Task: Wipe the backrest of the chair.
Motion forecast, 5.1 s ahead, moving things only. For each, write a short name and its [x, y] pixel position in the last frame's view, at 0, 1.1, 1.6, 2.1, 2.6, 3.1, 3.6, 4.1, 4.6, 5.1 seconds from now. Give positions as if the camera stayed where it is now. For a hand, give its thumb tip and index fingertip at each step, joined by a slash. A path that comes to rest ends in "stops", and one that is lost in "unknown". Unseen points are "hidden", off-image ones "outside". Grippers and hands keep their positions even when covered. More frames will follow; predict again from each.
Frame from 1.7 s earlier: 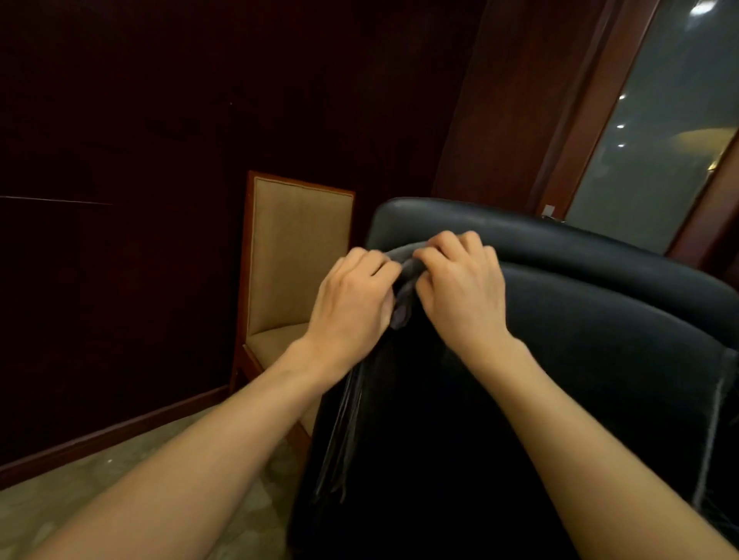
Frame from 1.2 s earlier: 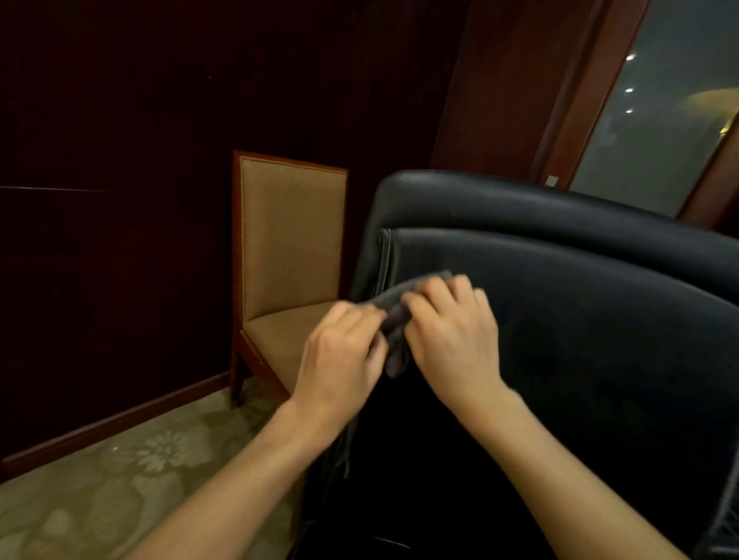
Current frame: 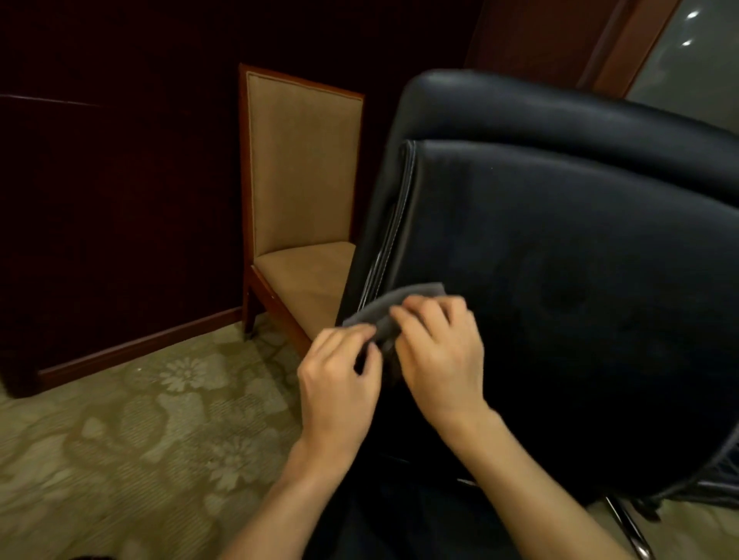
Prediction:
gray cleaning cloth: [388, 314] [363, 382] [362, 380] [361, 395] [342, 398] [326, 438] [322, 447] [324, 421] [327, 380] [333, 306]
left hand: [368, 344]/[374, 329] [346, 411]/[348, 394] [344, 406]/[344, 392] [343, 417]/[343, 404] [322, 428]/[322, 417] [309, 449]/[306, 433] [306, 458]/[301, 441] [303, 446]/[299, 435] [317, 419]/[312, 404] [325, 350]/[321, 331]
right hand: [408, 309]/[402, 303] [377, 385]/[375, 376] [383, 381]/[378, 376] [380, 395]/[374, 391] [363, 404]/[359, 398] [349, 453]/[342, 444] [336, 460]/[331, 451] [343, 421]/[337, 414] [355, 379]/[346, 366] [364, 298]/[358, 289]

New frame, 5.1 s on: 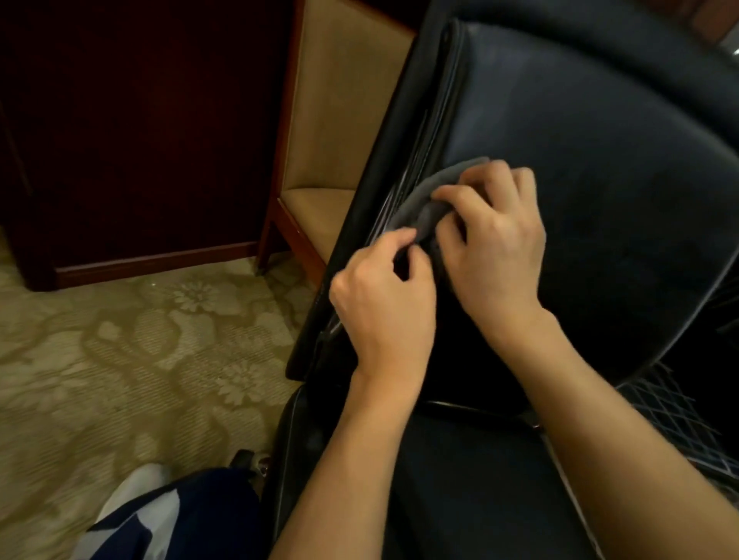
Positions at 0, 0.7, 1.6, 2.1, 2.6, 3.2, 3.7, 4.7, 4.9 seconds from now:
gray cleaning cloth: [426, 206] [344, 272] [420, 118] [372, 187] [342, 246] [337, 240] [319, 247] [336, 310] [309, 350]
black leather office chair: [548, 225] [548, 225] [548, 225] [507, 234] [512, 220] [522, 201] [509, 190] [470, 183] [462, 183]
left hand: [412, 247]/[411, 228] [308, 287]/[314, 268] [375, 132]/[385, 110] [337, 213]/[339, 192] [311, 267]/[315, 254] [309, 265]/[315, 255] [302, 278]/[305, 268] [315, 341]/[312, 328] [285, 375]/[285, 354]
right hand: [459, 202]/[450, 195] [382, 298]/[383, 263] [444, 141]/[454, 104] [406, 198]/[406, 177] [365, 250]/[367, 235] [364, 240]/[369, 233] [319, 231]/[338, 231] [356, 299]/[359, 284] [321, 360]/[320, 344]

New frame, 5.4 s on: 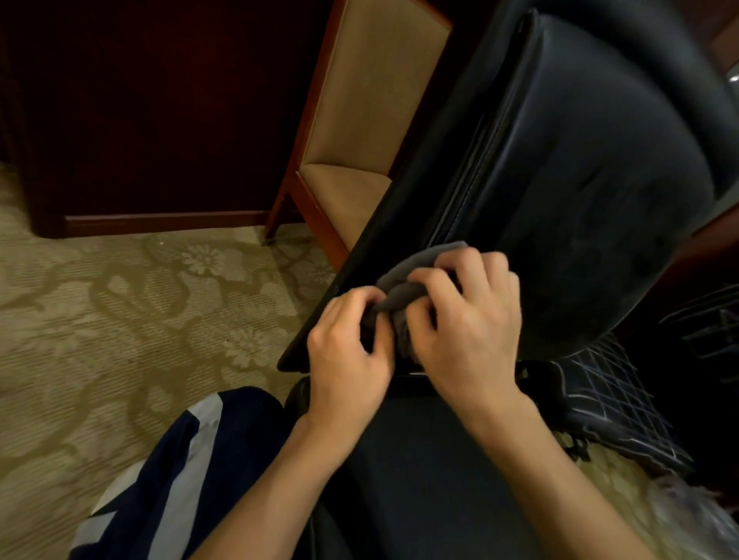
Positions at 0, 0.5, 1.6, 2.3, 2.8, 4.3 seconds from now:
gray cleaning cloth: [404, 289] [339, 332] [484, 154] [504, 115] [451, 220] [335, 290]
black leather office chair: [554, 196] [554, 196] [610, 225] [582, 209] stops
left hand: [382, 313]/[384, 299] [321, 343]/[323, 328] [460, 184]/[462, 164] [473, 138]/[476, 119] [412, 248]/[422, 223] [336, 296]/[340, 287]
right hand: [428, 282]/[427, 276] [352, 351]/[350, 345] [522, 153]/[518, 138] [535, 124]/[537, 103] [477, 224]/[475, 212] [362, 265]/[367, 268]

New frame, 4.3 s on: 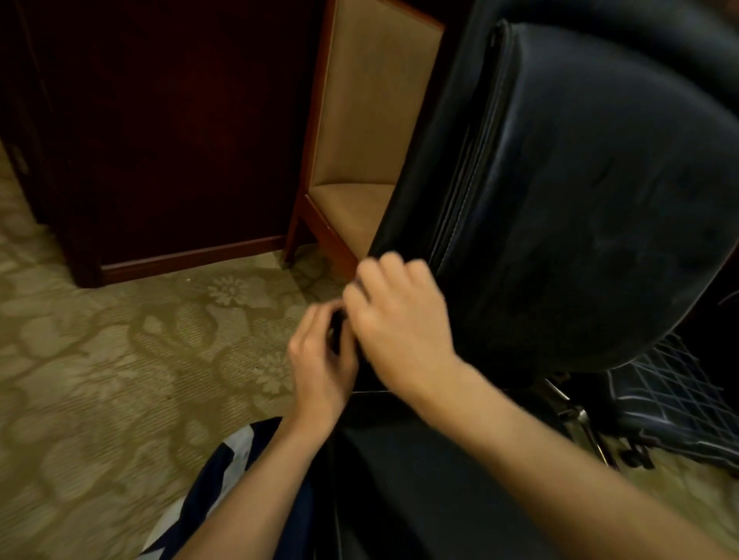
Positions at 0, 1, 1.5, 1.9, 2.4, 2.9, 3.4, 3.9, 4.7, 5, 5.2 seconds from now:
gray cleaning cloth: [338, 323] [496, 130] [449, 268] [568, 226] [665, 232] outside outside outside outside outside outside
black leather office chair: [554, 208] [620, 225] [621, 247] outside stops
left hand: [342, 326]/[345, 317] [458, 142]/[466, 123] [415, 279]/[425, 263] [538, 229]/[548, 215] [607, 243]/[634, 229] [723, 268]/outside outside outside outside outside outside
right hand: [360, 297]/[366, 299] [532, 148]/[534, 124] [478, 282]/[474, 272] [591, 249]/[591, 238] [683, 265]/[683, 255] outside outside outside outside outside outside

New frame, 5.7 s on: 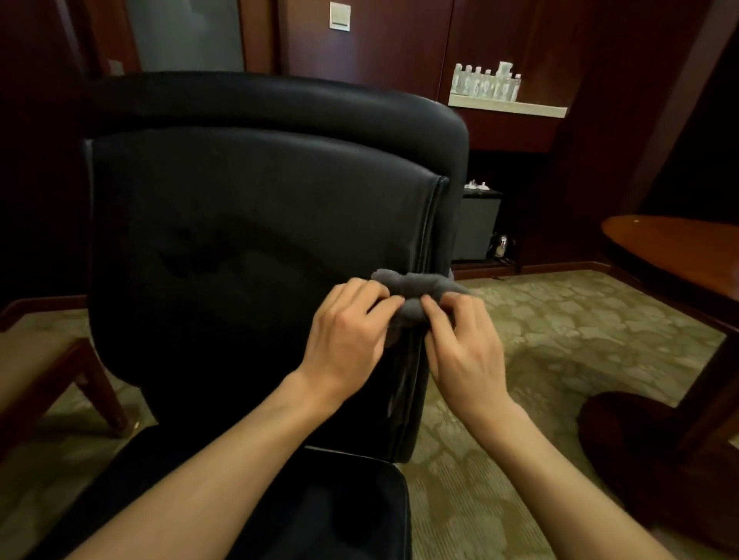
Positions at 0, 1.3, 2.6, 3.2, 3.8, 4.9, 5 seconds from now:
gray cleaning cloth: [415, 293] [396, 391] [375, 425] [388, 439] [440, 456] [522, 335] [553, 366]
black leather office chair: [266, 277] [266, 277] [266, 277] [266, 277] [266, 277] [327, 296] [362, 308]
left hand: [385, 307]/[393, 296] [379, 408]/[382, 397] [362, 429]/[363, 423] [368, 457]/[373, 443] [412, 463]/[414, 454] [492, 362]/[496, 342] [517, 390]/[524, 368]
right hand: [440, 312]/[438, 293] [414, 408]/[414, 403] [395, 435]/[395, 439] [404, 458]/[406, 439] [447, 470]/[459, 452] [524, 356]/[528, 329] [555, 388]/[565, 358]

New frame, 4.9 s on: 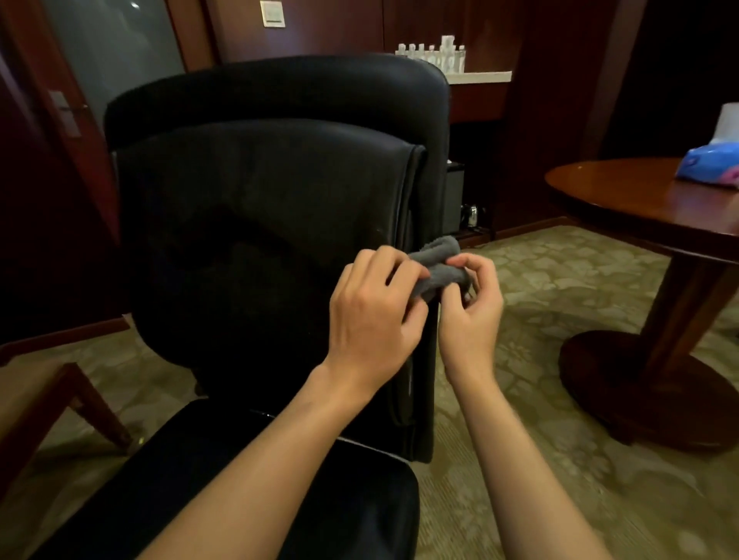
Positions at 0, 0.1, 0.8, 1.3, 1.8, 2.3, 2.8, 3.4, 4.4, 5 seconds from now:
gray cleaning cloth: [439, 268] [461, 286] [478, 427] [490, 381] [435, 464] [498, 351] [443, 347] [449, 514] [504, 348] [509, 331]
black leather office chair: [271, 266] [300, 268] [385, 297] [366, 357] [353, 327] [318, 321] [311, 289] [351, 288] [382, 342] [381, 337]
left hand: [415, 294]/[415, 276] [433, 311]/[435, 291] [428, 441]/[446, 412] [432, 424]/[452, 376] [407, 507]/[416, 478] [452, 377]/[459, 355] [419, 371]/[419, 351] outside/[423, 532] [461, 378]/[458, 344] [462, 378]/[457, 354]
right hand: [449, 288]/[445, 263] [472, 307]/[471, 278] [492, 477]/[507, 436] [500, 428]/[516, 397] [452, 509]/[466, 491] [501, 357]/[495, 331] [450, 360]/[447, 343] [462, 555]/[459, 522] [536, 365]/[545, 338] [534, 347]/[537, 322]

